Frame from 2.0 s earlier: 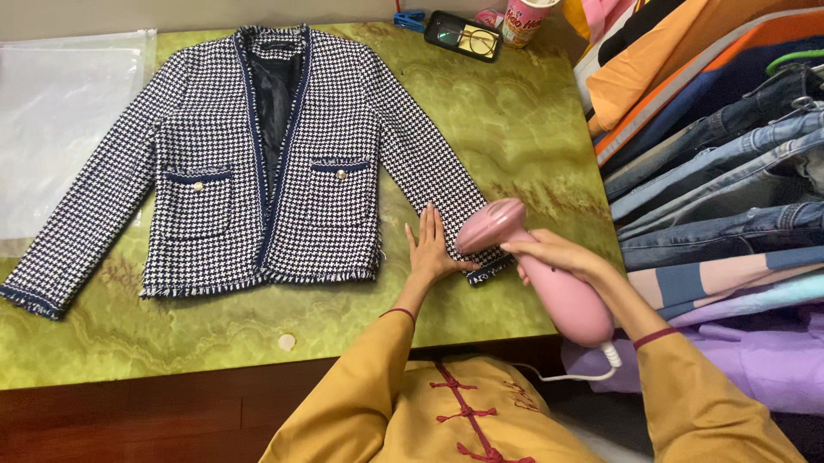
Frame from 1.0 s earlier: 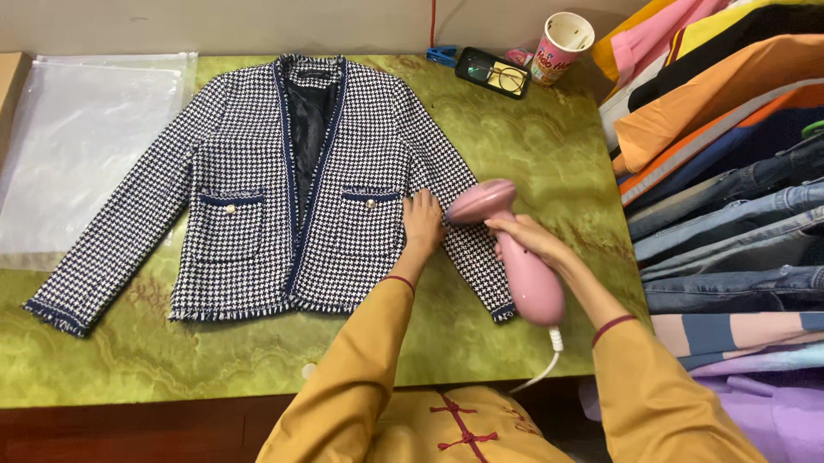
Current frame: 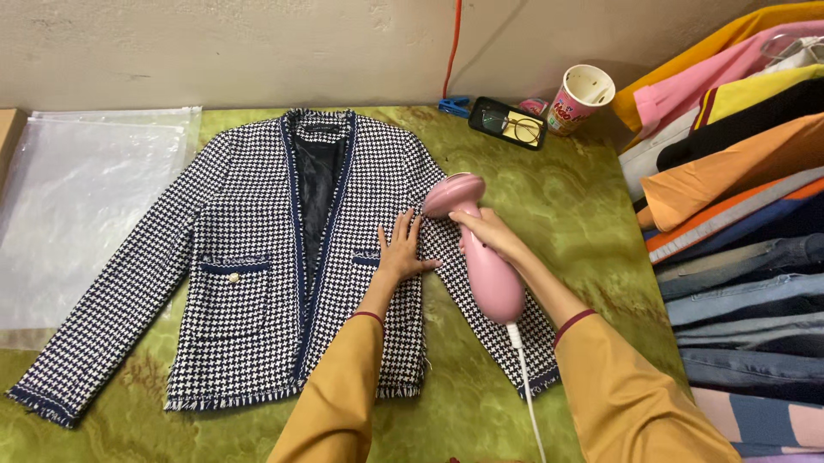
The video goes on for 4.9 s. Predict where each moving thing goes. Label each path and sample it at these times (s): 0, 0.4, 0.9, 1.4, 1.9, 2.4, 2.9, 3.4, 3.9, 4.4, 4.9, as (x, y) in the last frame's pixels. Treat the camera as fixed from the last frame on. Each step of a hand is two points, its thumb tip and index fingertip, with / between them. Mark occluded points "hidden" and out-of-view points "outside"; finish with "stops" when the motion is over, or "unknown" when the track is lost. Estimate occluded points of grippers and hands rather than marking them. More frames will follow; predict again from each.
pink handheld garment steamer: (482, 252) (493, 260) (474, 234) (454, 198) (454, 183) (498, 247) (501, 277) (525, 287) (573, 327) (591, 365) (586, 386)
left hand: (444, 268)/(420, 217) (439, 267)/(421, 210) (431, 222)/(409, 185) (433, 231)/(406, 185) (435, 228)/(408, 184) (416, 210)/(420, 199) (412, 225)/(434, 211) (433, 222)/(446, 212) (438, 236)/(447, 221) (465, 259)/(468, 240) (481, 286)/(481, 253)
right hand: (451, 214)/(459, 225) (464, 219)/(472, 237) (441, 192)/(453, 208) (429, 160)/(441, 175) (427, 147)/(439, 159) (462, 215)/(470, 227) (458, 247)/(465, 254) (478, 253)/(489, 263) (519, 313)/(533, 316) (540, 331)/(550, 339) (537, 347)/(554, 360)

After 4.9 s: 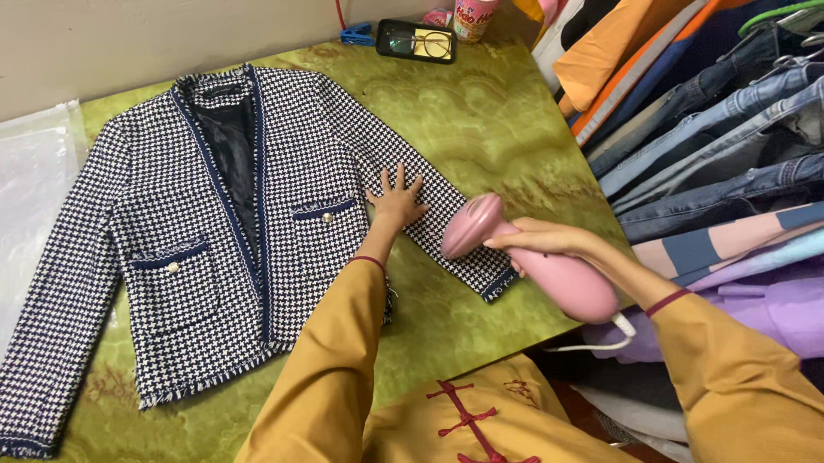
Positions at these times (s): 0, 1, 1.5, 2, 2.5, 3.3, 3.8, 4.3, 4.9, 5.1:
pink handheld garment steamer: (536, 262) (564, 318) (445, 346) (382, 319) (351, 309) (318, 302) (307, 273) (382, 327) (411, 319) (400, 299)
left hand: (430, 208)/(422, 178) (395, 212)/(396, 194) (347, 319)/(311, 276) (312, 325)/(297, 285) (298, 347)/(284, 279) (289, 311)/(270, 257) (284, 297)/(260, 229) (314, 305)/(301, 229) (318, 305)/(304, 227) (324, 262)/(306, 221)
right hand: (485, 241)/(504, 250) (521, 288)/(529, 293) (399, 338)/(402, 328) (323, 335)/(348, 321) (306, 332)/(331, 316) (262, 279)/(292, 280) (251, 245)/(281, 245) (324, 291)/(354, 295) (363, 284)/(381, 294) (349, 264)/(370, 273)

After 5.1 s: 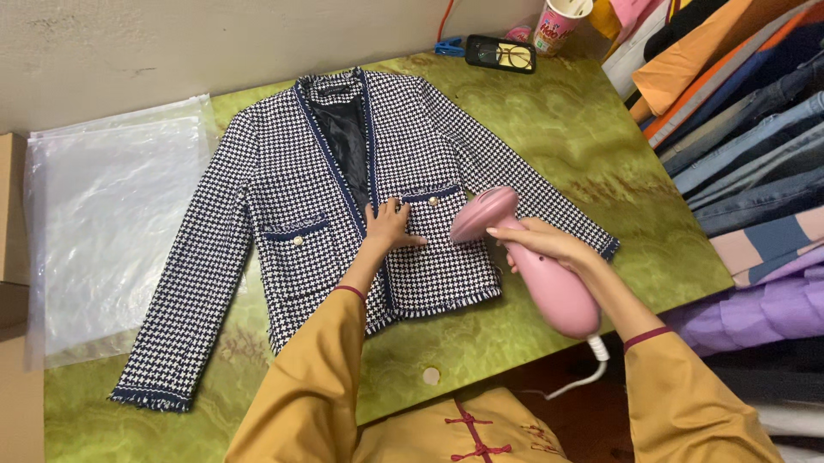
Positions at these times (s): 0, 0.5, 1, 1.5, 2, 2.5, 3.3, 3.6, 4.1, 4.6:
pink handheld garment steamer: (533, 265) (475, 214) (465, 206) (444, 193) (433, 171) (419, 144) (406, 113) (413, 106) (447, 167) (429, 130)
left hand: (428, 244)/(408, 209) (432, 250)/(412, 195) (431, 245)/(395, 190) (395, 214)/(385, 191) (392, 196)/(376, 147) (382, 169)/(370, 141) (380, 167)/(369, 126) (380, 168)/(369, 127) (419, 177)/(388, 136) (412, 167)/(388, 139)
right hand: (488, 232)/(498, 245) (441, 174)/(452, 190) (423, 172)/(436, 187) (406, 160)/(419, 176) (396, 135)/(410, 155) (386, 109)/(400, 128) (377, 78)/(389, 98) (382, 67)/(396, 89) (410, 133)/(425, 151) (398, 95)/(412, 115)

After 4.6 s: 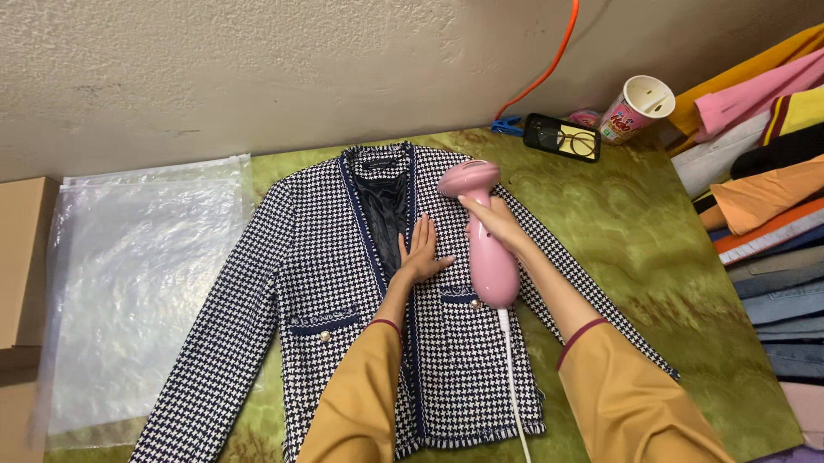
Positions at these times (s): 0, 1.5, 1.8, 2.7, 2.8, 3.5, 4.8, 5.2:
pink handheld garment steamer: (485, 237) (511, 276) (523, 280) (564, 288) (558, 291) (493, 313) outside outside
left hand: (456, 257)/(432, 220) (445, 248)/(430, 219) (444, 246)/(431, 219) (444, 246)/(430, 219) (444, 246)/(431, 218) (478, 262)/(475, 287) outside (324, 459)/(283, 424)
right hand: (456, 197)/(466, 214) (473, 237)/(484, 251) (483, 247)/(495, 258) (514, 279)/(528, 277) (509, 276)/(523, 278) (474, 269)/(469, 269) (374, 417)/(375, 367) (374, 418)/(376, 367)

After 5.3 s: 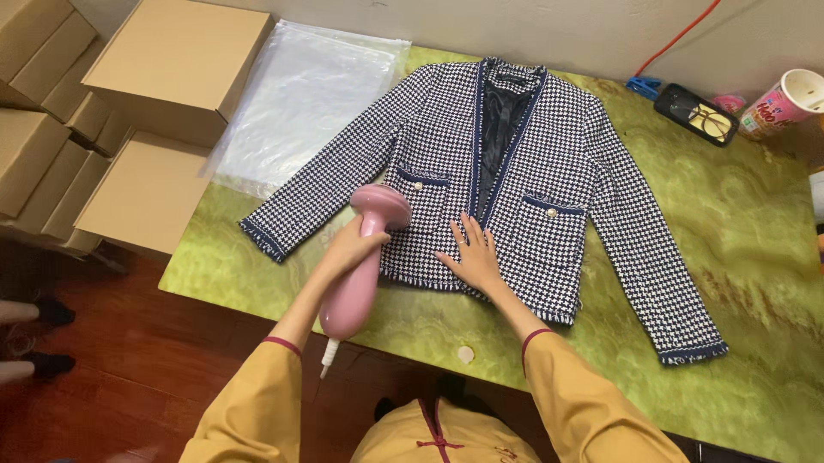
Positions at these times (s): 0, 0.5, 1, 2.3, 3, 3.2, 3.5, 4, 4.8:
pink handheld garment steamer: (360, 264) (338, 290) (353, 291) (380, 292) (422, 252) (429, 250) (437, 236) (441, 209) (442, 143)
left hand: (397, 237)/(376, 222) (373, 277)/(365, 266) (389, 276)/(380, 264) (419, 281)/(415, 268) (459, 237)/(441, 225) (468, 232)/(444, 222) (471, 215)/(444, 205) (475, 179)/(445, 176) (472, 117)/(451, 121)
right hand: (436, 254)/(450, 222) (435, 254)/(451, 223) (456, 259)/(456, 233) (465, 253)/(467, 225) (472, 243)/(467, 223) (472, 241)/(468, 224) (473, 236)/(468, 226) (459, 219)/(474, 184) (463, 205)/(475, 151)

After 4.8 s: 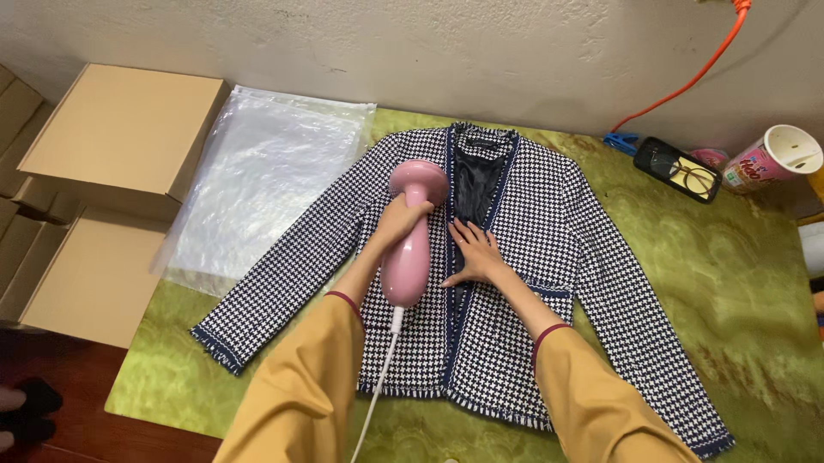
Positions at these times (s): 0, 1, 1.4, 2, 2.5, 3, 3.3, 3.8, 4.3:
pink handheld garment steamer: (411, 233) (416, 187) (407, 193) (412, 178) (409, 201) (383, 296) (378, 272) (392, 239) (391, 206)
left hand: (440, 208)/(420, 204) (440, 163)/(420, 159) (431, 165)/(411, 162) (435, 153)/(416, 149) (436, 171)/(416, 169) (417, 266)/(394, 263) (408, 241)/(388, 241) (423, 211)/(401, 207) (422, 179)/(400, 176)
right hand: (440, 289)/(449, 225) (450, 255)/(443, 212) (447, 255)/(444, 208) (446, 255)/(447, 202) (447, 250)/(448, 200) (425, 261)/(437, 226) (427, 286)/(435, 228) (434, 279)/(435, 228) (445, 257)/(445, 207)

